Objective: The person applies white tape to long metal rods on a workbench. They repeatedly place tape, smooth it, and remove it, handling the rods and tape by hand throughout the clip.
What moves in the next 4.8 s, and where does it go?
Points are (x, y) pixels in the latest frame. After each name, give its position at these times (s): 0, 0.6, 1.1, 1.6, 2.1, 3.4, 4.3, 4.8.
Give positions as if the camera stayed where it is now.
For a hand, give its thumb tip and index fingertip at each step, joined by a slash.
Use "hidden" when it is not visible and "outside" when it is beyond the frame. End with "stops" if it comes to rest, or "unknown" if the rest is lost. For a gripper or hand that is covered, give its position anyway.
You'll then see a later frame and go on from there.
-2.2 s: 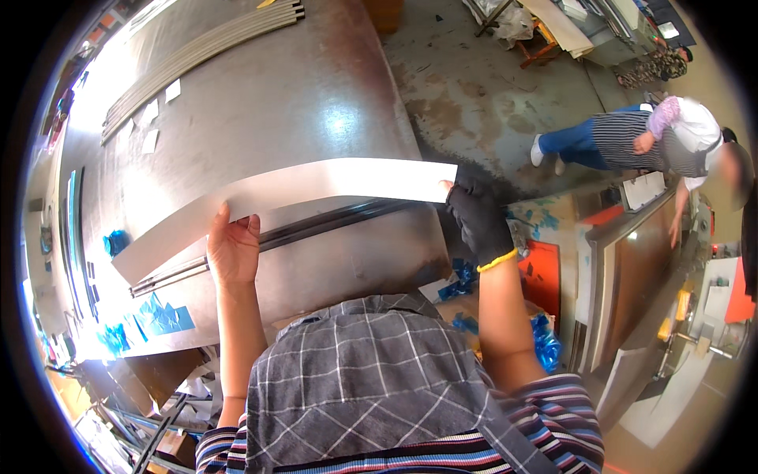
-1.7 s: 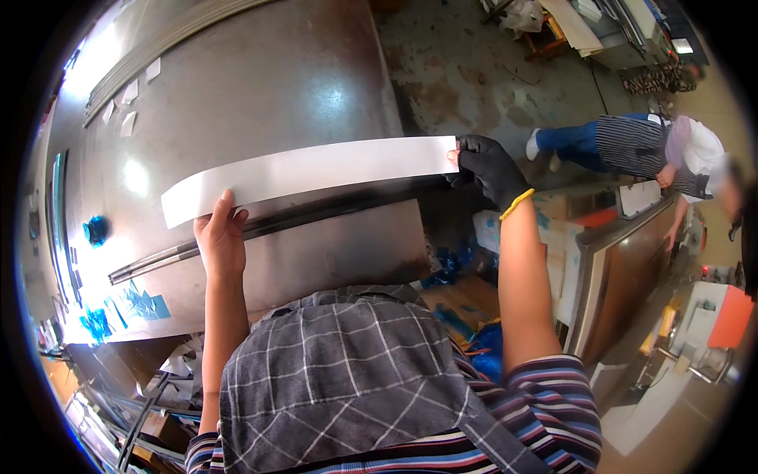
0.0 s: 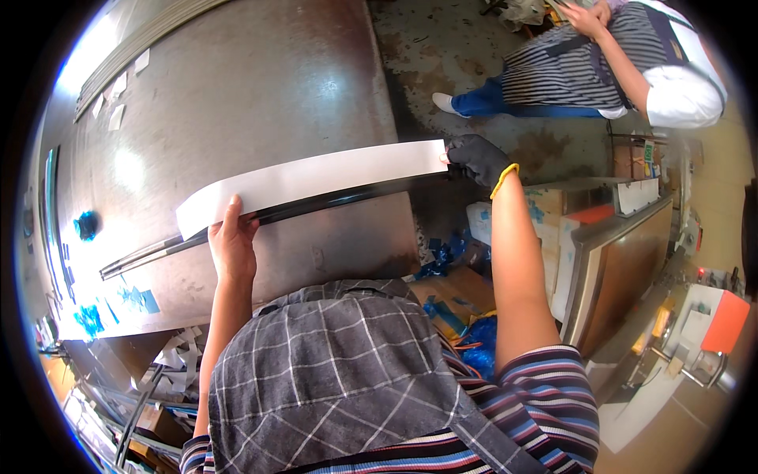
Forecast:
long white-backed tape strip: (314, 174) (287, 180) (293, 185) (293, 185) (317, 175) (217, 203) (208, 183) (206, 162)
long metal rod with black wrap: (302, 204) (302, 204) (302, 204) (302, 204) (189, 241) (182, 225) (133, 228) (129, 212)
long metal rod with black wrap: (304, 211) (304, 211) (304, 211) (304, 211) (206, 241) (179, 235) (187, 241) (203, 237)
left hand: (237, 201)/(237, 200) (209, 205)/(212, 214) (187, 229)/(185, 236) (190, 229)/(185, 235) (156, 250)/(146, 246) (163, 231)/(155, 229) (139, 231)/(130, 229) (138, 223)/(129, 221)
right hand: (440, 155)/(444, 160) (441, 162)/(435, 160) (447, 160)/(450, 168) (447, 161)/(447, 169) (436, 161)/(455, 133) (181, 233)/(176, 229) (187, 237)/(181, 200) (151, 215)/(157, 173)

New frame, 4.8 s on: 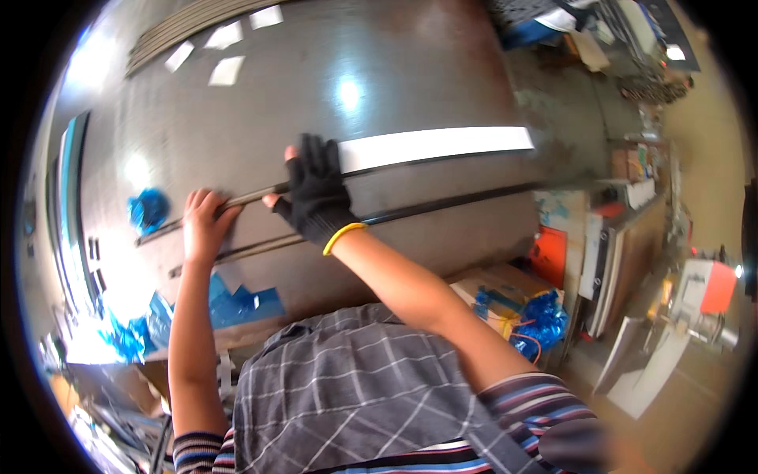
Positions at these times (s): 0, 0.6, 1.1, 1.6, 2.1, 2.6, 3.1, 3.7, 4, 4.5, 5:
long white-backed tape strip: (420, 145) (391, 163) (416, 147) stops
long metal rod with black wrap: (332, 178) (308, 196) (339, 178) stops
left hand: (235, 207)/(223, 204) (217, 226)/(207, 217) (240, 210)/(228, 205) (245, 207)/(232, 203) stops
right hand: (274, 196)/(296, 146) (506, 128)/(521, 114) (310, 176)/(327, 124) (320, 175)/(330, 160) (323, 171)/(329, 167) (320, 173)/(329, 169) (321, 177)/(326, 173) (338, 161)/(346, 158) (323, 172)/(337, 172) (316, 173)/(330, 168) (334, 166)/(350, 168)

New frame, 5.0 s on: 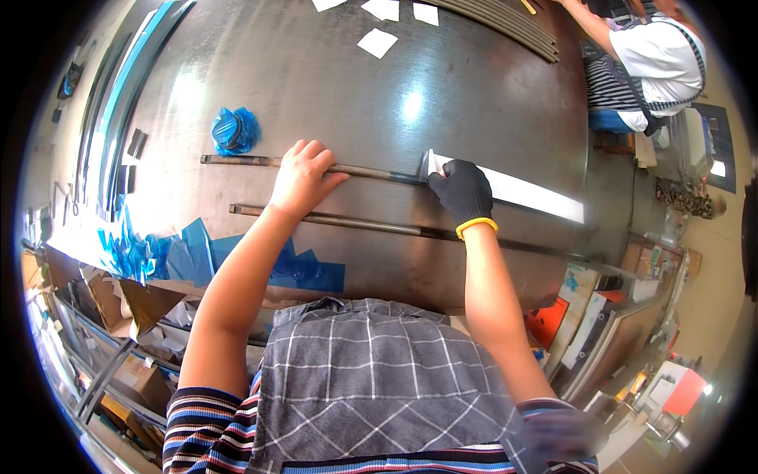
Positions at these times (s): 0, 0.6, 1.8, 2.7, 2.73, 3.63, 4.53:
left hand: (338, 176)/(329, 166) (339, 177)/(329, 166) (337, 179)/(328, 167) (335, 179)/(326, 168) (335, 179)/(326, 168) (324, 176)/(316, 166) (143, 176)/(132, 175)
right hand: (435, 175)/(445, 182) (433, 158)/(440, 162) (462, 155)/(470, 156) (464, 145)/(496, 127) (461, 149)/(493, 130) (456, 168)/(473, 158) (373, 215)/(371, 202)

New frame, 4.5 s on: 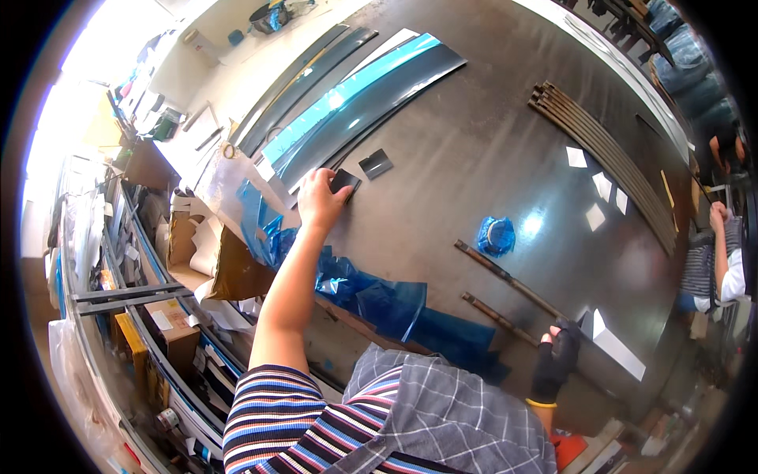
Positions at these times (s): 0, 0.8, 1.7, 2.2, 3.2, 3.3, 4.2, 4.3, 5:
small square black-and-white tape patch: (345, 184) (485, 317) (528, 368) (532, 371) (534, 375) (534, 376) (551, 361) (551, 357) (562, 349)
left hand: (346, 188)/(333, 178) (479, 325)/(500, 290) (504, 385)/(525, 374) (503, 395)/(526, 380) (507, 398)/(530, 383) (508, 397)/(531, 382) (552, 361)/(551, 348) (548, 356)/(549, 346) (501, 369)/(513, 346)
right hand: (548, 340)/(554, 332) (555, 409)/(564, 407) (565, 394)/(566, 397) (545, 378)/(546, 378) (536, 398)/(539, 393) (552, 397)/(558, 388) (550, 370)/(541, 368) (552, 366)/(542, 365) (564, 357)/(551, 356)

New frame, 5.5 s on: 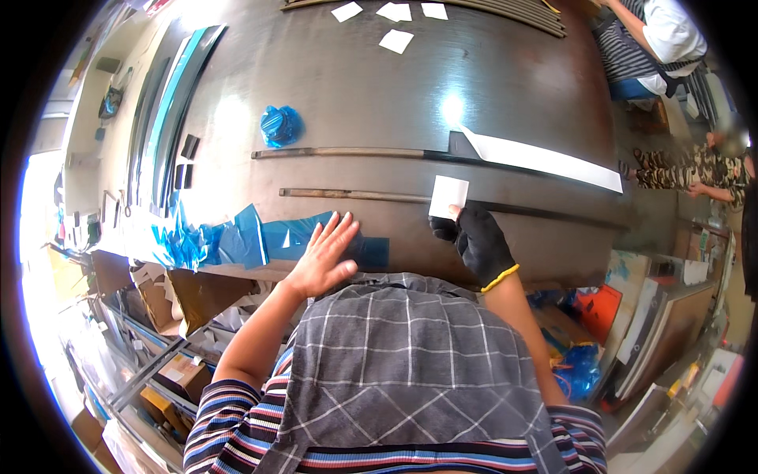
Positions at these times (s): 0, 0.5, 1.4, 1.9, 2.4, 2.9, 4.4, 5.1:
small square black-and-white tape patch: (448, 198) (442, 204) (425, 197) (441, 141) (444, 138) (440, 139) (440, 140) hidden
left hand: (357, 267)/(352, 220) (269, 231)/(271, 208) (416, 199)/(415, 193) (428, 144)/(423, 141) (432, 139)/(426, 139) (426, 139)/(419, 137) (425, 141)/(421, 136) (388, 162)/(383, 154)
right hand: (454, 206)/(441, 208) (456, 211)/(440, 213) (426, 209)/(415, 211) (501, 156)/(493, 157) (495, 154)/(492, 164) (493, 161)/(486, 158) (443, 156)/(472, 119) (406, 126)/(429, 89)

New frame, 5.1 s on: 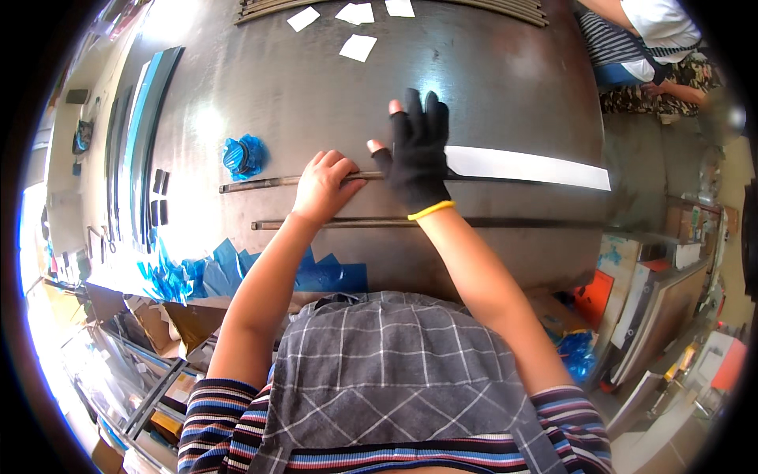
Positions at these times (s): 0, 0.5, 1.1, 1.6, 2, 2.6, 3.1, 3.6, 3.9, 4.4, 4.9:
long white-backed tape strip: (521, 167) (513, 168) (509, 167) stops
long metal rod with black wrap: (424, 175) (409, 176) (404, 174) (406, 175) (406, 174) (404, 173) (402, 174) stops
right hand: (373, 144)/(394, 104) (367, 153)/(386, 116) (375, 159)/(379, 117) (422, 146)/(422, 138) (409, 170)/(413, 170) (411, 166)/(415, 170) (407, 167)/(409, 170) (409, 169)/(406, 170) (408, 172)/(407, 171) (412, 169)/(421, 169) (413, 163)/(419, 162)

